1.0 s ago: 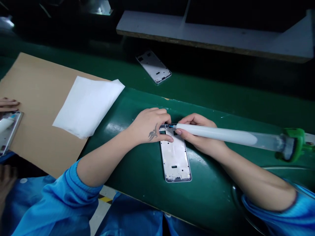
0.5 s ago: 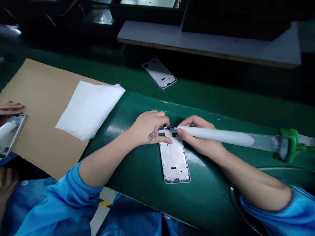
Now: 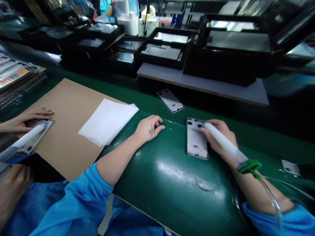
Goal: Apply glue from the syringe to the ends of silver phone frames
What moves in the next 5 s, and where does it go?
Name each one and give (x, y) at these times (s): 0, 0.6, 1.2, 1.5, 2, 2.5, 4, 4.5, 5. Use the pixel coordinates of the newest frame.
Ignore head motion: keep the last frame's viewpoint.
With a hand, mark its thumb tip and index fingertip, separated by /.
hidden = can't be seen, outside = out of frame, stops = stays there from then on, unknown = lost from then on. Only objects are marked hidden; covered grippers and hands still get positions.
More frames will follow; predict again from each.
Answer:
white glue syringe with green cap: (229, 146) (184, 119) (193, 157) (240, 176) (221, 146) (215, 149) (218, 148) stops
silver phone frame: (197, 138) (257, 125) stops
silver phone frame: (170, 100) (175, 102) (187, 134) (173, 159) (176, 159) (175, 159) (173, 159) stops
left hand: (165, 127)/(161, 124) (162, 122)/(159, 127) (165, 123)/(159, 115) (172, 147)/(167, 130) (175, 156)/(168, 139) stops
right hand: (201, 130)/(205, 125) (182, 113)/(193, 104) (184, 143)/(194, 131) (211, 161)/(186, 144) (176, 142)/(176, 139) (173, 142)/(177, 140) (174, 143)/(179, 142) stops

